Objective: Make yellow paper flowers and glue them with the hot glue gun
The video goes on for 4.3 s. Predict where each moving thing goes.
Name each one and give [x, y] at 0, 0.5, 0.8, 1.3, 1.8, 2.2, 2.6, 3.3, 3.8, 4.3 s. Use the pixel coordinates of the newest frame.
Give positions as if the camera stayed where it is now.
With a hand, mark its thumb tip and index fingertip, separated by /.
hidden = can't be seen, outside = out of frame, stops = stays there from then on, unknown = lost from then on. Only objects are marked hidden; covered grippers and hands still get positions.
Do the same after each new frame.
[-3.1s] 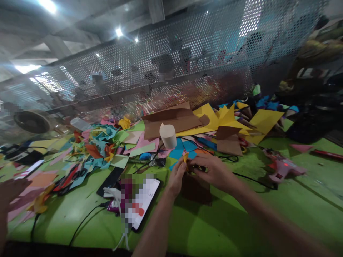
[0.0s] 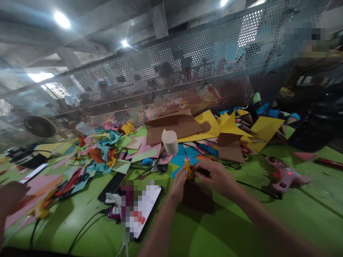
left hand: [187, 168]/[193, 164] [187, 169]/[194, 163] [186, 168]/[195, 165] [187, 169]/[194, 164] [188, 169]/[194, 165] [188, 170]/[195, 167] [189, 169]/[196, 166] [189, 169]/[195, 164] [192, 175]/[195, 168] [196, 179]/[196, 165]

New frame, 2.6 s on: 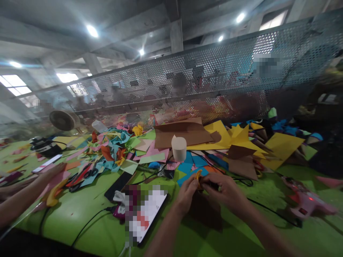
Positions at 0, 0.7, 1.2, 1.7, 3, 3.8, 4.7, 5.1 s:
folded yellow paper flower: [198, 178] [198, 178] [199, 181] [202, 185] [210, 190] [208, 188] [200, 182] [198, 184]
left hand: [198, 178]/[205, 176] [198, 178]/[204, 174] [202, 185]/[205, 178] [205, 190]/[206, 175] [208, 195]/[204, 177] [206, 190]/[203, 176] [199, 182]/[199, 174] [199, 180]/[200, 176]
right hand: [203, 184]/[200, 188] [207, 186]/[200, 187] [207, 181]/[203, 182] [206, 183]/[204, 182] [213, 188]/[206, 189] [209, 187]/[206, 187] [206, 185]/[200, 184] [203, 188]/[199, 190]

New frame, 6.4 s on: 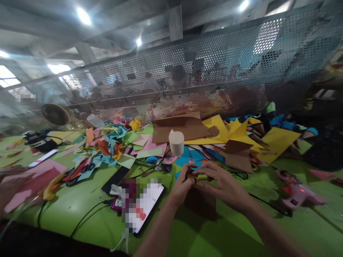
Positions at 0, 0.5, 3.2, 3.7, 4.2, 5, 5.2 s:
pink hot glue gun: [299, 191] [299, 191] [307, 190] [255, 183] [217, 176] [213, 175] [212, 175]
right hand: [196, 182]/[192, 175] [197, 182]/[191, 173] [293, 191]/[302, 194] [247, 190]/[251, 190] [216, 184]/[214, 180] [213, 183]/[209, 178] [213, 183]/[208, 177]

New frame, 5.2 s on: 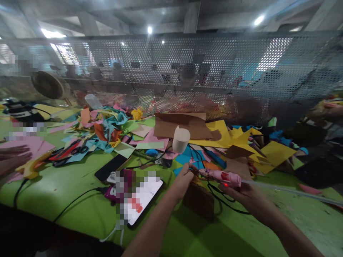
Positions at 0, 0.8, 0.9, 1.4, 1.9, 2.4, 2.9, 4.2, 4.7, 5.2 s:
pink hot glue gun: [223, 177] [223, 177] [223, 177] [227, 180] [224, 179] [223, 176] [226, 177] [258, 180] [321, 213] [312, 220]
left hand: [193, 177]/[196, 172] [194, 175]/[196, 172] [194, 175]/[196, 172] [193, 175]/[195, 170] [194, 176]/[196, 171] [194, 176]/[196, 171] [193, 175]/[195, 170] [192, 175]/[194, 167] stops
right hand: [219, 185]/[212, 178] [218, 185]/[213, 182] [218, 185]/[213, 181] [221, 187]/[214, 182] [219, 186]/[213, 181] [218, 184]/[212, 179] [219, 184]/[212, 176] [244, 184]/[241, 189] [300, 202]/[293, 208] [278, 217]/[284, 231]

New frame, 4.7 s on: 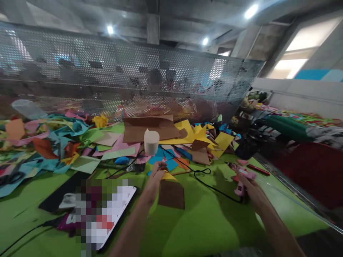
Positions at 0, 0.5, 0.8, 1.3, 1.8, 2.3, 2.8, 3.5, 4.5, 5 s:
folded yellow paper flower: [168, 176] [169, 174] [169, 172] [170, 173] [174, 174] [175, 174] [176, 174] [175, 175] stops
left hand: [165, 173]/[165, 166] [163, 172]/[164, 164] [162, 172]/[163, 163] [165, 173]/[165, 163] [168, 175]/[168, 165] [170, 174]/[170, 167] [171, 172]/[171, 172] [170, 171]/[170, 172] [171, 172]/[171, 174] [171, 173]/[172, 174]
right hand: [237, 172]/[235, 178] [227, 187]/[231, 196] [180, 179]/[180, 182] [173, 177]/[173, 177] [181, 175]/[176, 172] [183, 174]/[175, 173] [182, 174]/[178, 174] [183, 174]/[177, 175] [184, 174]/[175, 174] [183, 173]/[177, 171]

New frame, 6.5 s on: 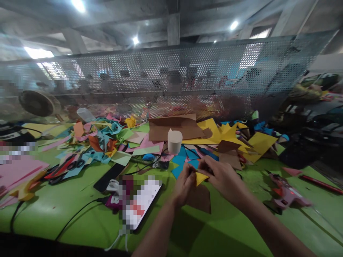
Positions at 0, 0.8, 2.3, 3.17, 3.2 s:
folded yellow paper flower: [200, 177] [193, 176] [196, 179] [198, 178] [198, 178]
right hand: [200, 168]/[202, 171] [203, 175]/[194, 171] [197, 171]/[198, 174] [199, 179]/[195, 178] [200, 179]/[195, 178]

